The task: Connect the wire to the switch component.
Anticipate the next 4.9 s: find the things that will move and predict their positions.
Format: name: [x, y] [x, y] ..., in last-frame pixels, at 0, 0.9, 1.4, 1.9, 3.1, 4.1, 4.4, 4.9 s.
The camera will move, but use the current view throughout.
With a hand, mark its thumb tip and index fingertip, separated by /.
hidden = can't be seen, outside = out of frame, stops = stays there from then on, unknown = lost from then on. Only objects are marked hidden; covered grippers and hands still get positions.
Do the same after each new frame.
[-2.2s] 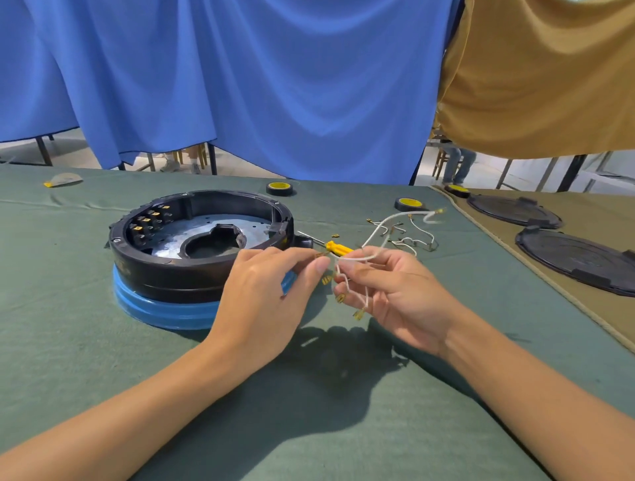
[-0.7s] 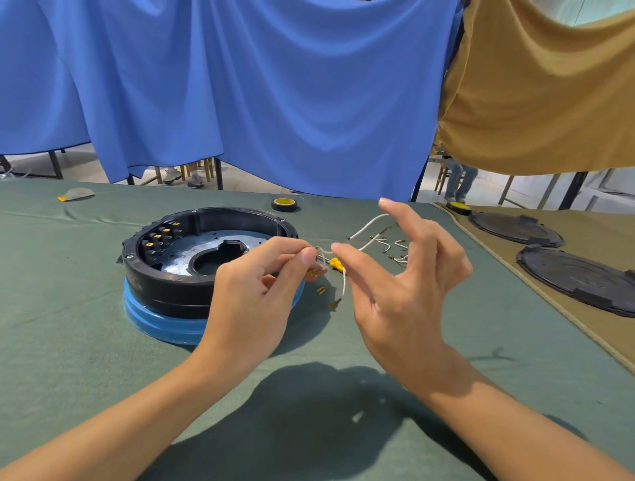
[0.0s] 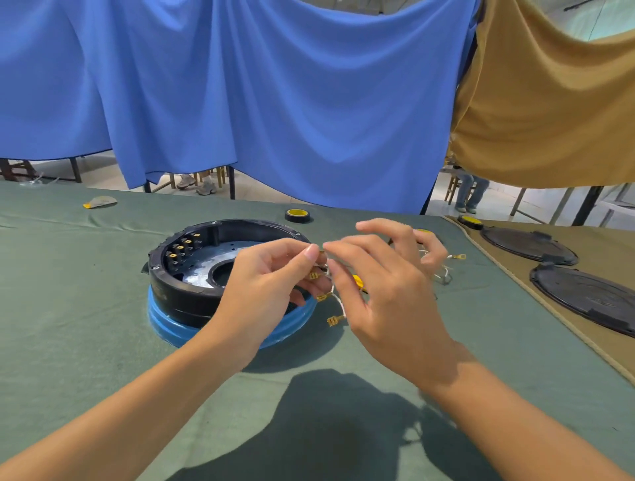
round black and blue appliance base: [226, 280] [237, 286] [245, 297] [268, 315] [299, 353] stops
white wire harness with brass terminals: [335, 290] [221, 218] [226, 254] [251, 295] [265, 323] [263, 323] [261, 319] [260, 314]
left hand: [311, 247]/[328, 262] [185, 227]/[190, 217] [183, 245]/[200, 225] [208, 252]/[207, 239] [226, 282]/[232, 269] [226, 277]/[230, 288] stops
right hand: [335, 253]/[326, 247] [214, 185]/[201, 191] [220, 231]/[219, 241] [237, 273]/[247, 281] [247, 281]/[255, 295] [259, 287]/[244, 300] [255, 286]/[243, 297] [266, 274]/[251, 283]

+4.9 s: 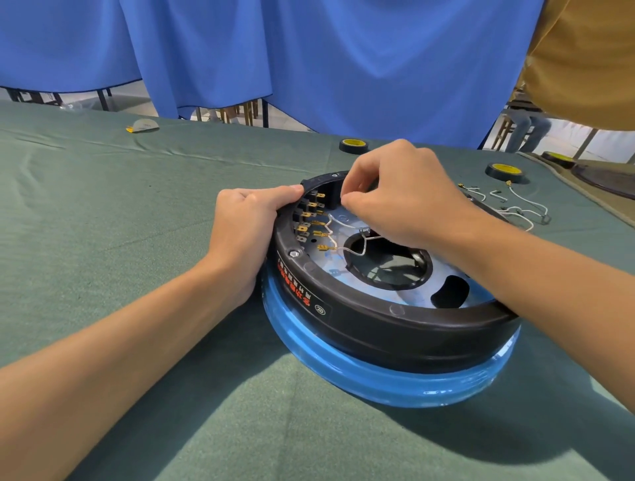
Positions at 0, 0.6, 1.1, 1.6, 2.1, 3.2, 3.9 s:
white wire harness with brass terminals: [347, 240] [344, 250] [351, 248] [354, 250] [350, 250] [332, 249] [323, 254]
left hand: [304, 192]/[310, 210] [303, 192]/[314, 206] [304, 192]/[313, 206] [303, 193]/[314, 207] [300, 192]/[320, 216] [296, 198]/[326, 221] [296, 196]/[316, 223]
right hand: [356, 195]/[339, 204] [313, 221]/[317, 229] [316, 220]/[319, 228] [320, 221]/[321, 231] [321, 221]/[324, 232] [320, 215]/[317, 224] [305, 237]/[312, 245]

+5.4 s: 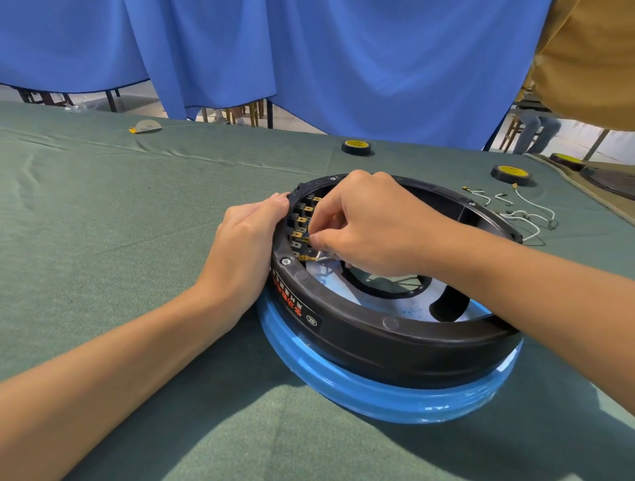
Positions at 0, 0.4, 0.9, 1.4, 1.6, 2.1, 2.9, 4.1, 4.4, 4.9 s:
white wire harness with brass terminals: [317, 258] [316, 257] [301, 254] [305, 260] [303, 259] [299, 258] hidden [304, 257] stops
left hand: [289, 198]/[307, 223] [290, 201]/[302, 226] [289, 202]/[301, 226] [288, 203]/[304, 228] [288, 203]/[302, 230] [288, 201]/[308, 231] [278, 211]/[291, 192] [287, 213]/[284, 180] [287, 215]/[295, 177] [293, 217]/[295, 189]
right hand: [313, 233]/[306, 246] [312, 233]/[303, 243] [298, 240]/[307, 256] [299, 262]/[311, 268] [306, 256]/[311, 268] [310, 250]/[307, 268] [304, 248]/[296, 262] [318, 250]/[316, 268] [321, 249]/[317, 267] [314, 246]/[306, 263]

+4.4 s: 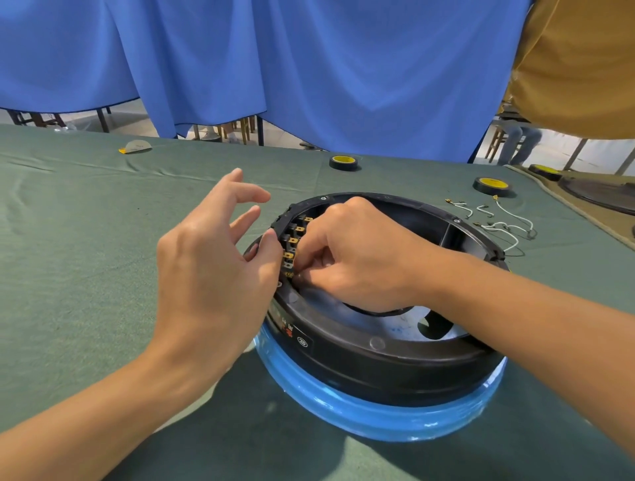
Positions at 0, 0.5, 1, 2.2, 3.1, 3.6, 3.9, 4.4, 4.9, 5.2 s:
white wire harness with brass terminals: [290, 275] [289, 273] [290, 272] [308, 276] [327, 276] [353, 264] stops
left hand: [272, 237]/[277, 201] [278, 238]/[278, 212] [276, 239]/[277, 214] [276, 229]/[290, 215] [282, 229]/[310, 231] [283, 233]/[303, 214] [278, 233]/[314, 216] [279, 230]/[310, 212] [281, 232]/[313, 215] [279, 231]/[313, 218]
right hand: [306, 268]/[302, 286] [300, 266]/[292, 282] [300, 266]/[294, 281] [315, 252]/[296, 259] [326, 242]/[303, 250] [371, 200]/[364, 205] [344, 228]/[339, 227] [313, 236]/[309, 240] [313, 237]/[320, 247] [316, 236]/[317, 245]

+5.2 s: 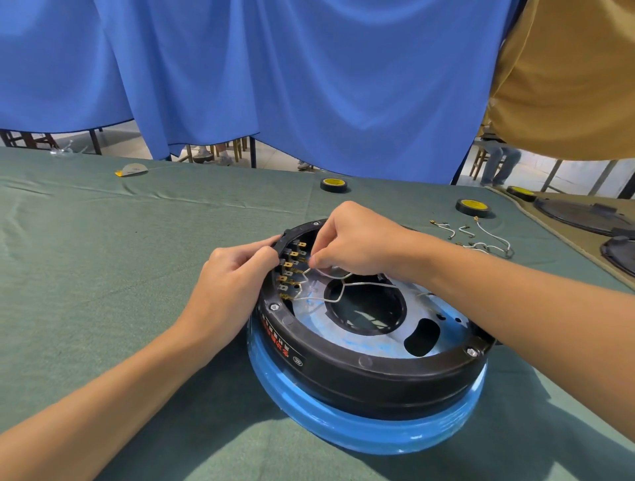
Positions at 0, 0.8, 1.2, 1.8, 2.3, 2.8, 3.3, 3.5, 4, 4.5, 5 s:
round black and blue appliance base: [368, 333] [362, 326] [327, 315] [315, 314] [316, 314] [317, 316] [329, 317] [338, 318] stops
white wire harness with brass terminals: [342, 287] [325, 276] stops
white wire harness with brass terminals: [482, 247] [482, 247] [482, 247] [482, 247] [482, 247] [484, 253] [484, 209] [409, 223] [372, 261] [359, 245] [351, 243]
left hand: [275, 256]/[306, 243] [277, 258]/[293, 231] [307, 247]/[299, 218] [344, 244]/[324, 206] [344, 244]/[323, 210] [344, 246]/[325, 213] [350, 222]/[351, 207] [377, 208]/[378, 220] [356, 208]/[362, 213] [358, 195]/[355, 196] [293, 161]/[307, 188]
right hand: [309, 258]/[310, 267] [456, 247]/[443, 250] [415, 233]/[404, 236] [476, 269]/[465, 268] [478, 264]/[466, 256] [501, 267]/[475, 264] [492, 240]/[484, 211] [468, 261]/[436, 224] [450, 283]/[400, 261] [351, 204]/[344, 203] [355, 203]/[349, 207]

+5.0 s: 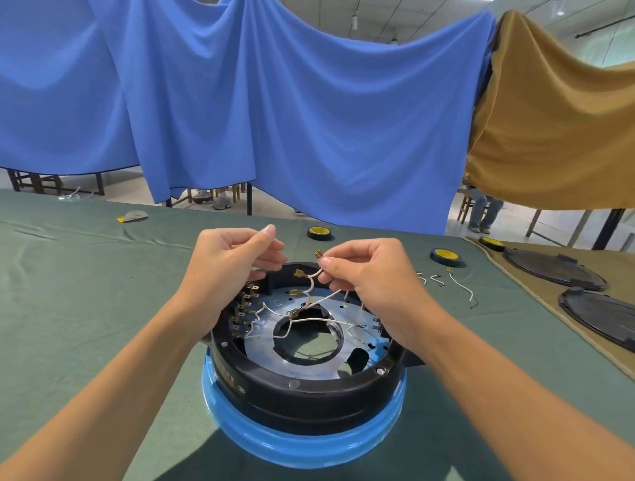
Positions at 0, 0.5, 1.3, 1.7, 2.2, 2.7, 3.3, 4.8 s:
white wire harness with brass terminals: [319, 295] [322, 306] [294, 325] [279, 324] [278, 319] [277, 316] [278, 316] [270, 330]
left hand: [272, 225]/[283, 246] [257, 263]/[264, 259] [241, 289]/[250, 272] [241, 291]/[256, 295] stops
right hand: [323, 260]/[317, 264] [321, 273]/[319, 277] [278, 296]/[279, 307] [272, 296]/[272, 303] [272, 297]/[268, 304] [271, 296]/[269, 303] [268, 294]/[264, 301] [252, 313]/[250, 310]

